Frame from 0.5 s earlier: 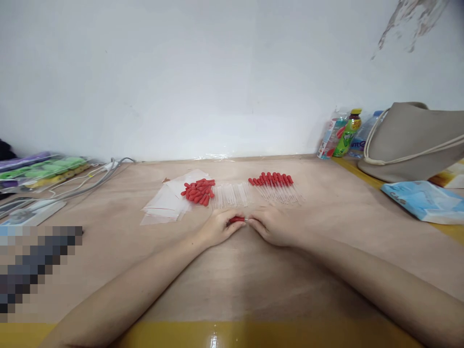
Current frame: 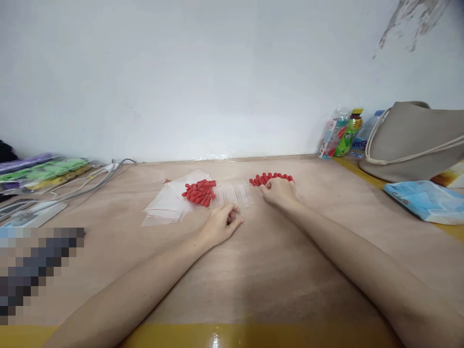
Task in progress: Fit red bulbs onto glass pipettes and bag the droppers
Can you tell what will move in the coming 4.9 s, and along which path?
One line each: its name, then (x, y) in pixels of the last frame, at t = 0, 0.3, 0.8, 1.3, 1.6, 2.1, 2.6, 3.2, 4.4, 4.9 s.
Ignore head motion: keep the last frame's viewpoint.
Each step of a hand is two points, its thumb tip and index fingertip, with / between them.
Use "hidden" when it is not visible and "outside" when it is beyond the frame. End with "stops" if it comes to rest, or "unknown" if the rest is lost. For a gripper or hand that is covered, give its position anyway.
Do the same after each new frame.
clear glass pipette: hidden hidden hidden hidden (249, 195) (263, 202) (258, 216) (256, 218) (254, 223) (252, 224)
left hand: (241, 220)/(239, 215) (241, 220)/(239, 218) (241, 220)/(240, 220) (217, 195)/(210, 195) (214, 194)/(209, 197) (233, 224)/(235, 220) (244, 218)/(246, 219) (243, 220)/(245, 220) (246, 228)/(247, 224) (249, 228)/(250, 225)
right hand: (263, 185)/(267, 193) (260, 185)/(265, 190) (253, 186)/(261, 191) (252, 191)/(254, 194) (251, 189)/(254, 195) (269, 210)/(263, 204) (265, 220)/(264, 222) (262, 219)/(257, 220) (260, 223)/(256, 225) (256, 226)/(255, 228)

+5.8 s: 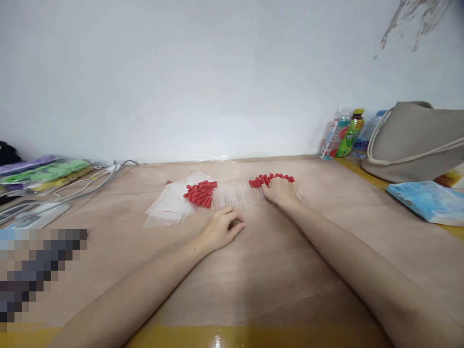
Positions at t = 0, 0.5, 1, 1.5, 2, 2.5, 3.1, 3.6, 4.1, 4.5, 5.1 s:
red rubber bulb: hidden hidden hidden (237, 215) (240, 219) (241, 216) (242, 223) (241, 225) (242, 227) (262, 188) hidden
clear glass pipette: hidden hidden (248, 196) (260, 198) (260, 217) (258, 217) (259, 222) (258, 224) (255, 226) (274, 195) hidden
left hand: (244, 225)/(243, 224) (243, 223)/(241, 222) (212, 201)/(206, 204) (232, 216)/(228, 217) (245, 220)/(246, 220) (244, 217)/(246, 217) (246, 225)/(250, 224) (248, 227)/(249, 226) (248, 229)/(250, 227) (244, 225)/(246, 214) (245, 226)/(246, 225)
right hand: (264, 184)/(270, 190) (254, 189)/(258, 195) (253, 192)/(255, 195) (264, 202)/(263, 203) (268, 220)/(264, 219) (266, 220)/(263, 220) (266, 222)/(262, 223) (264, 224)/(261, 227) (258, 225)/(261, 232) (273, 196)/(276, 204) (262, 186)/(267, 192)

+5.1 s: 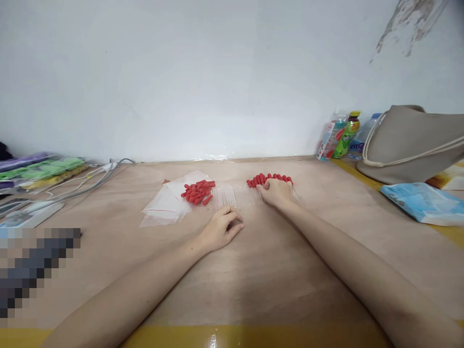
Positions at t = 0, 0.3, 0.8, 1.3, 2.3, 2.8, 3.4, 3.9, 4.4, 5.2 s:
red rubber bulb: hidden hidden hidden (238, 222) (238, 217) (240, 224) (239, 226) (269, 173) hidden hidden
clear glass pipette: hidden hidden (248, 188) (264, 203) (254, 219) (255, 223) (252, 225) (275, 184) hidden hidden
left hand: (243, 226)/(244, 224) (226, 209)/(225, 209) (207, 198)/(204, 200) (238, 225)/(241, 219) (243, 220)/(245, 219) (246, 227)/(248, 226) (245, 229)/(248, 226) (240, 225)/(243, 220) (241, 225)/(241, 223) (200, 195)/(198, 198)
right hand: (260, 186)/(265, 192) (252, 191)/(255, 195) (251, 188)/(255, 195) (271, 213)/(263, 205) (259, 222)/(257, 223) (260, 223)/(255, 223) (254, 224)/(256, 232) (272, 181)/(275, 192) (258, 186)/(260, 191) (256, 187)/(258, 191)

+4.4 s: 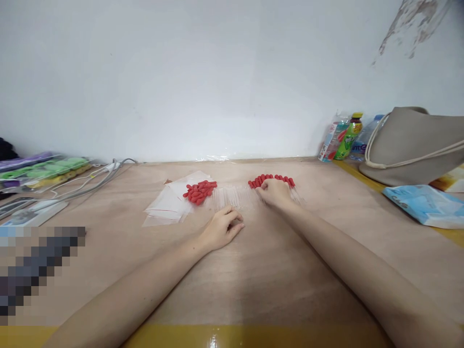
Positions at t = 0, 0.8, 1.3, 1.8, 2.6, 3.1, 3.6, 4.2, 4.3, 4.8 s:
red rubber bulb: hidden hidden hidden (206, 183) (237, 213) (240, 221) (240, 223) (243, 211) (251, 194) hidden
clear glass pipette: hidden (253, 184) (267, 205) (265, 201) (254, 214) (255, 219) (254, 222) (257, 216) (262, 202) hidden
left hand: (243, 225)/(243, 223) (202, 195)/(200, 198) (201, 195)/(200, 196) (207, 192)/(211, 189) (241, 216)/(244, 214) (243, 221)/(248, 223) (245, 227)/(248, 225) (238, 220)/(240, 208) (237, 220)/(239, 206) (238, 221)/(240, 220)
right hand: (260, 187)/(262, 192) (258, 188)/(260, 191) (272, 206)/(273, 209) (268, 207)/(265, 203) (260, 217)/(257, 218) (260, 220)/(256, 221) (260, 221)/(258, 225) (260, 216)/(260, 221) (263, 203)/(264, 210) (255, 189)/(260, 192)

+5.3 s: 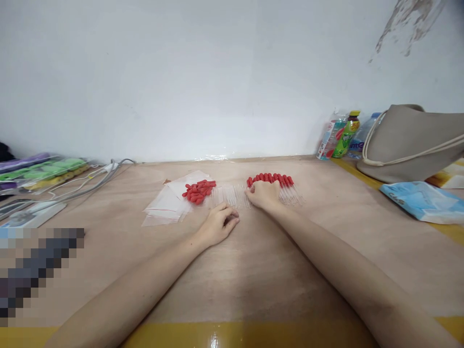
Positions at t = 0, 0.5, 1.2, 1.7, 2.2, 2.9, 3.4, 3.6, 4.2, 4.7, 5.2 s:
red rubber bulb: hidden hidden hidden (240, 216) (240, 217) (241, 223) (240, 224) (240, 223) (260, 179) hidden hidden
clear glass pipette: hidden (245, 192) (255, 192) (260, 215) (255, 219) (254, 223) (251, 223) (250, 223) hidden hidden hidden
left hand: (237, 219)/(239, 219) (212, 199)/(211, 198) (201, 198)/(198, 195) (244, 220)/(246, 220) (245, 219)/(246, 220) (247, 226)/(248, 226) (246, 228)/(246, 225) (246, 226)/(247, 223) (242, 224)/(248, 220) (243, 227)/(250, 222) (244, 226)/(252, 222)
right hand: (248, 189)/(254, 194) (248, 191)/(251, 196) (256, 195)/(258, 197) (267, 219)/(263, 218) (260, 223)/(257, 223) (259, 223)/(255, 224) (252, 222)/(255, 227) (251, 221)/(253, 226) (263, 183)/(265, 192) (252, 188)/(257, 191) (247, 192)/(253, 194)

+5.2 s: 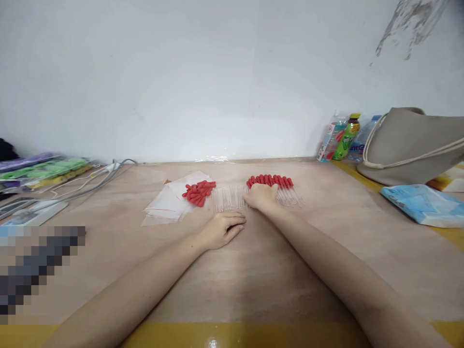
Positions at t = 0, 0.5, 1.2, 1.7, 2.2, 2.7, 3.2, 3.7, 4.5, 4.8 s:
red rubber bulb: hidden hidden hidden (216, 190) (233, 209) (233, 212) (236, 220) (234, 220) (251, 190) (258, 178)
clear glass pipette: (244, 197) (253, 193) (257, 203) (257, 206) (250, 211) (249, 213) (250, 218) (248, 218) (262, 196) hidden
left hand: (243, 227)/(251, 223) (240, 224)/(246, 222) (211, 184)/(209, 186) (218, 192)/(223, 190) (236, 213)/(236, 205) (238, 215)/(241, 214) (240, 221)/(243, 223) (240, 221)/(241, 221) (235, 216)/(233, 206) (233, 215)/(233, 213)
right hand: (247, 193)/(253, 195) (255, 194)/(258, 196) (263, 210)/(258, 207) (264, 211)/(259, 209) (258, 215)/(255, 214) (256, 217)/(250, 216) (259, 215)/(251, 218) (253, 218)/(252, 221) (261, 197)/(266, 208) (262, 181)/(264, 190)

